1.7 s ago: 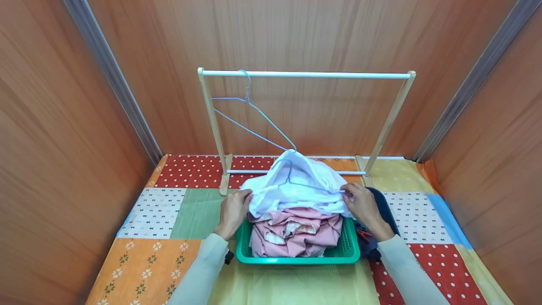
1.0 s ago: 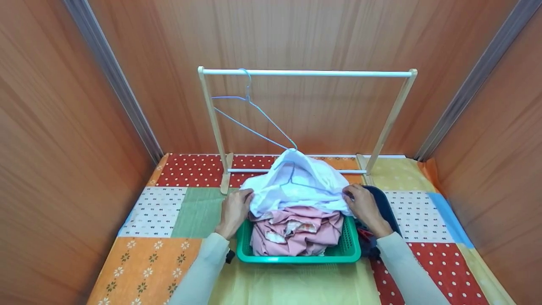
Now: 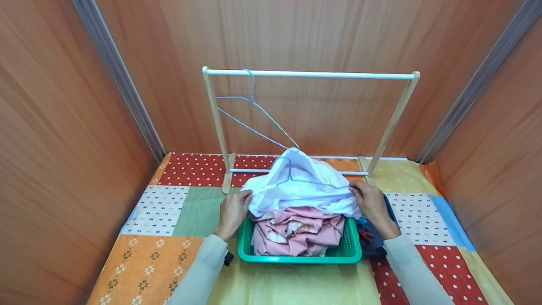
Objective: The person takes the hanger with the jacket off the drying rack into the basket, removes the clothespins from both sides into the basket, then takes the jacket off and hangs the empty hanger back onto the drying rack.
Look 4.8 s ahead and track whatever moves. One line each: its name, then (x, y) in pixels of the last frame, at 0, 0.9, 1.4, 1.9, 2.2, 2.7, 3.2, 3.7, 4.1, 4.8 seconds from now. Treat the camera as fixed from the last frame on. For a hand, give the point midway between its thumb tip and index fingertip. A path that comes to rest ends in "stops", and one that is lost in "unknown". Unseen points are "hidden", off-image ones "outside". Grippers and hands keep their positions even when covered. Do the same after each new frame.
blue wire hanger: (296, 186) (305, 185) (314, 186) (325, 186) (331, 186) (340, 184) (349, 178) (360, 163) (363, 157) (358, 133)
left hand: (249, 194) (246, 197) (245, 202) (246, 205) stops
right hand: (346, 187) (360, 182) (371, 182) (382, 185) (389, 184) (402, 183) (414, 179) (424, 175) (427, 172) (419, 157)

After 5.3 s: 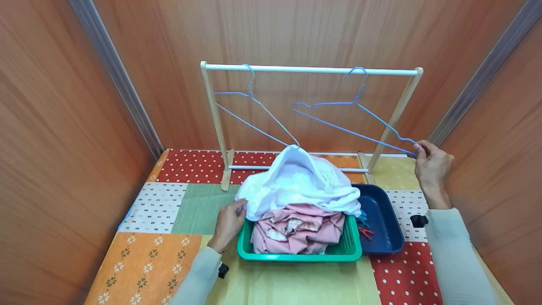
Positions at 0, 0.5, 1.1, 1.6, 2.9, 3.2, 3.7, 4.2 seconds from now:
blue wire hanger: (354, 119) (351, 106) (340, 106) (335, 115) (328, 115) stops
left hand: (243, 205) (243, 205) (243, 205) (243, 205) (239, 201) (237, 199) (238, 200) (245, 194)
right hand: (414, 144) (407, 132) (393, 129) (387, 136) (358, 184) (351, 194) (348, 196) (342, 190)

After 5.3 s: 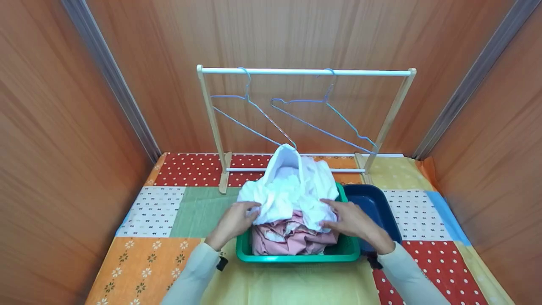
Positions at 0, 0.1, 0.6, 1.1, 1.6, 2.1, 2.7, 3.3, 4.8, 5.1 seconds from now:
white hooded jacket: (290, 189) (290, 190) (288, 191) (288, 191) (287, 190) (293, 190) (301, 199) stops
left hand: (256, 209) (249, 202) (237, 187) (239, 192) (234, 178) (252, 169) (277, 208) (278, 226) (272, 184) (267, 181)
right hand: (317, 211) (321, 202) (323, 176) (316, 180) (324, 174) (325, 169) (308, 207) (307, 219) (311, 177) (313, 177)

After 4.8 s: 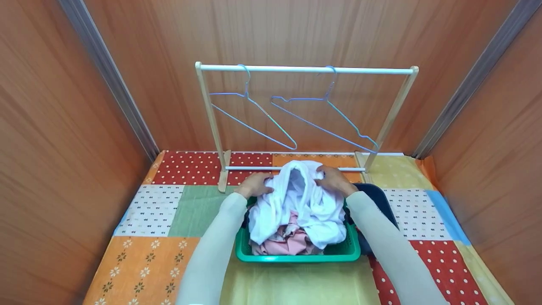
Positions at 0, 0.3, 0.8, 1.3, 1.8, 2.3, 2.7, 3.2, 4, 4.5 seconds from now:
left hand: (271, 183) (266, 179) (266, 172) (270, 161) (278, 165) (287, 202) (287, 229) (282, 242) (277, 225) (277, 185)
right hand: (311, 176) (313, 176) (316, 166) (321, 159) (320, 154) (308, 188) (298, 221) (290, 244) (300, 233) (317, 190)

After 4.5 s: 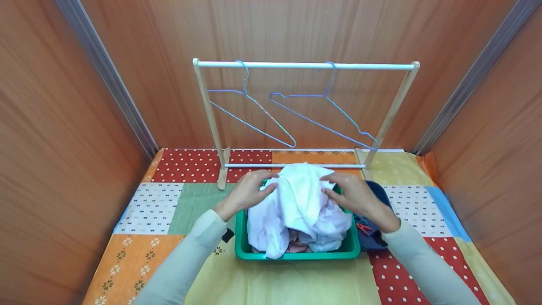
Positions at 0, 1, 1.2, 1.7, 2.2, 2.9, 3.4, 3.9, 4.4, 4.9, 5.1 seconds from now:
left hand: (276, 183) (292, 175) (289, 177) (287, 185) (289, 185) (287, 195) (284, 219) (285, 230) (281, 233) stops
right hand: (317, 187) (311, 171) (307, 174) (302, 179) (305, 174) (305, 183) (298, 214) (294, 226) (289, 231) stops

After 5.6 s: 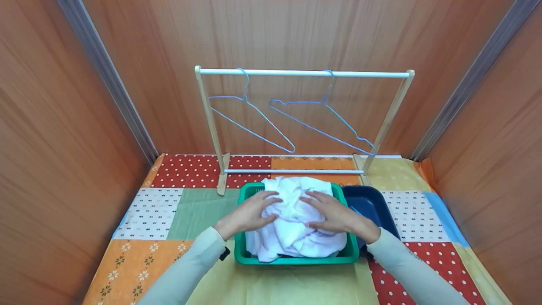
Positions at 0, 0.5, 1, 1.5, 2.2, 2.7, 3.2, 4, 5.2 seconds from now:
left hand: (277, 211) (277, 182) (278, 175) (283, 180) (272, 181) (276, 172) (279, 179) (281, 225) (277, 234)
right hand: (299, 212) (302, 185) (301, 176) (298, 179) (303, 182) (306, 171) (311, 172) (295, 217) (296, 228)

